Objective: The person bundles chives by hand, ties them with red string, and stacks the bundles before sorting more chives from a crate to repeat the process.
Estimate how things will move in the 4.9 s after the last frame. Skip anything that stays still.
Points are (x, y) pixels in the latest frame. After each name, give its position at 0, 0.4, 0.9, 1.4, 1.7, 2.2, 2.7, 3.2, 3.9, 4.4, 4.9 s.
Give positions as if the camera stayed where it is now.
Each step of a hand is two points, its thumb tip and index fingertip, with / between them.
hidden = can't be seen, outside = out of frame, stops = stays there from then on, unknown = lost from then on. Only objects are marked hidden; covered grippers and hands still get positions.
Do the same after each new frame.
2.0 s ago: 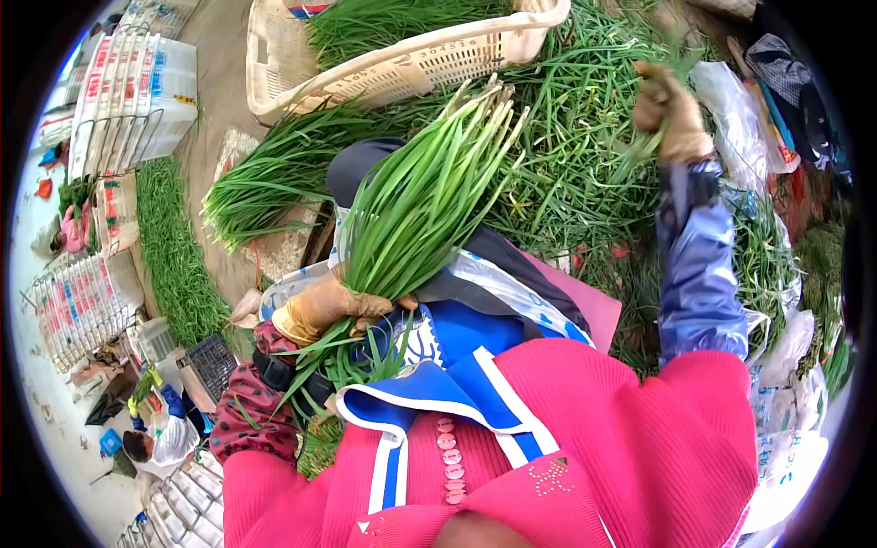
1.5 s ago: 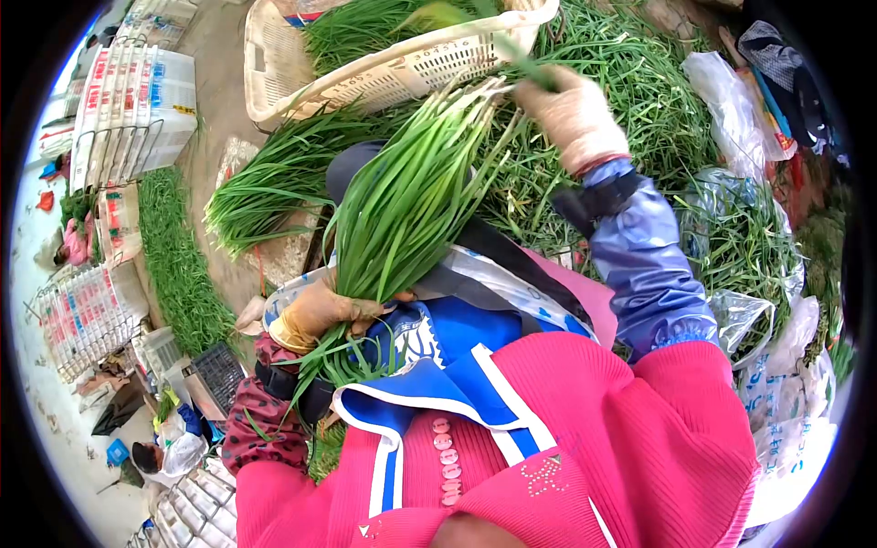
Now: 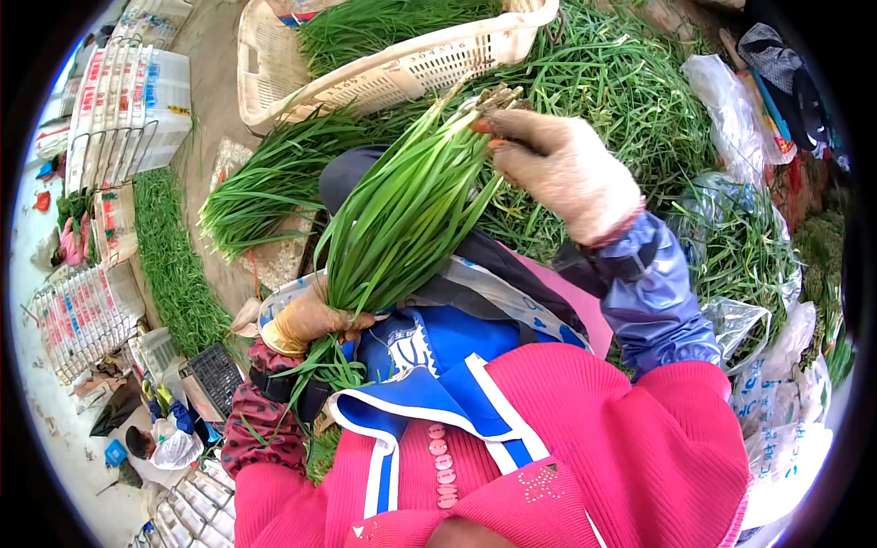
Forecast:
bunch of green chives: (401, 216) (402, 210) (404, 216) (418, 219) (422, 216) (407, 231) (410, 219) (384, 211) (410, 236) (412, 252) (360, 273)
left hand: (378, 321)/(379, 302) (380, 317)/(379, 294) (371, 326)/(378, 300) (370, 321)/(375, 291) (375, 309)/(382, 276) (373, 318)/(377, 275) (365, 325)/(362, 277) (361, 317)/(354, 278) (355, 333)/(364, 273) (356, 334)/(383, 293) (372, 316)/(351, 193)
right hand: (506, 147)/(494, 124) (484, 158)/(495, 128) (475, 171)/(456, 132) (594, 75)/(598, 66) (515, 149)/(502, 118) (497, 149)/(477, 127) (626, 55)/(636, 52) (537, 139)/(454, 120) (499, 93)/(483, 102) (488, 161)/(449, 142) (402, 209)/(363, 145)

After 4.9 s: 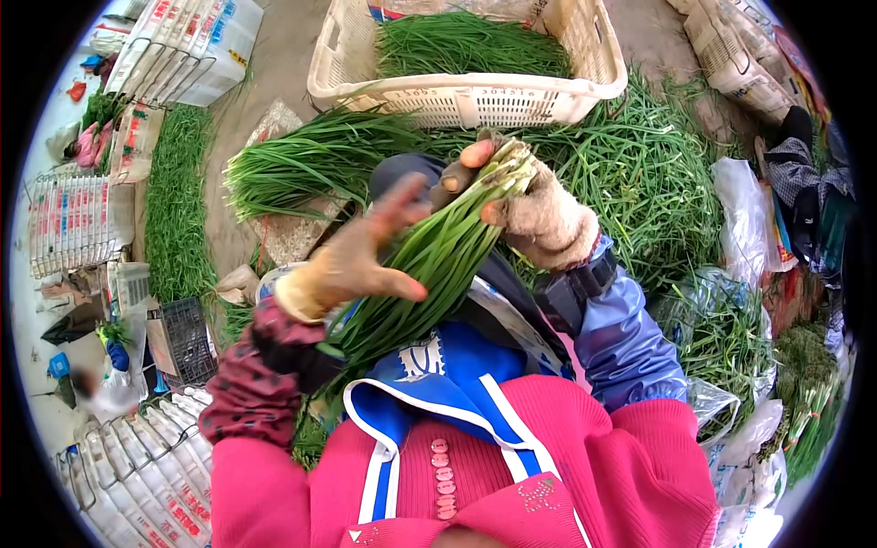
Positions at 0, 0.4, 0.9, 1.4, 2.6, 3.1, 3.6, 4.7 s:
bunch of green chives: (432, 260) (464, 245) (472, 245) (463, 243) (460, 246) (466, 247) (485, 214) (461, 261)
left hand: (423, 305)/(426, 190) (484, 280)/(485, 242) (491, 276)/(489, 247) (483, 270)/(485, 249) (465, 265)/(491, 236) (483, 278)/(495, 221) (500, 271)/(485, 210) (503, 223)/(522, 157)
right hand: (492, 217)/(471, 151) (484, 196)/(488, 132) (557, 134)/(541, 135) (521, 165)/(519, 150) (502, 187)/(499, 151) (549, 150)/(537, 151) (512, 141)/(497, 114) (368, 114)/(367, 117)

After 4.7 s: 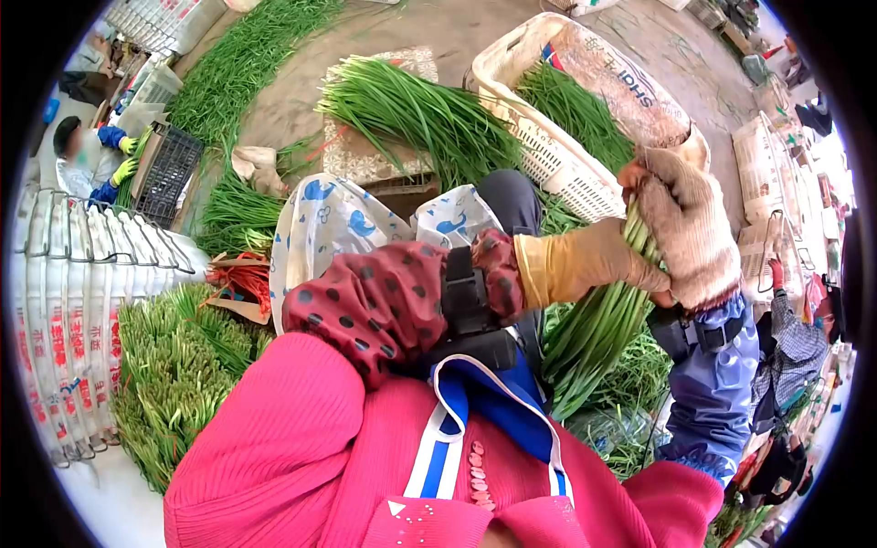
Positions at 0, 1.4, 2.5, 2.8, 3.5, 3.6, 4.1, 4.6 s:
bunch of green chives: (617, 295) (561, 166) (379, 87) (376, 87) (371, 86) (372, 87) (372, 85) (386, 75)
left hand: (669, 291)/(680, 264) (437, 75)/(439, 69) (292, 10)/(296, 11) (245, 13)/(240, 4) (323, 86)/(323, 85) (326, 84)/(325, 83) (318, 77)/(309, 58) (345, 92)/(359, 69)
right hand: (647, 175)/(633, 169) (551, 187)/(560, 162) (364, 95)/(377, 66) (363, 95)/(373, 65) (363, 97)/(372, 64) (363, 97)/(372, 64) (364, 95)/(370, 61) (360, 105)/(362, 74)

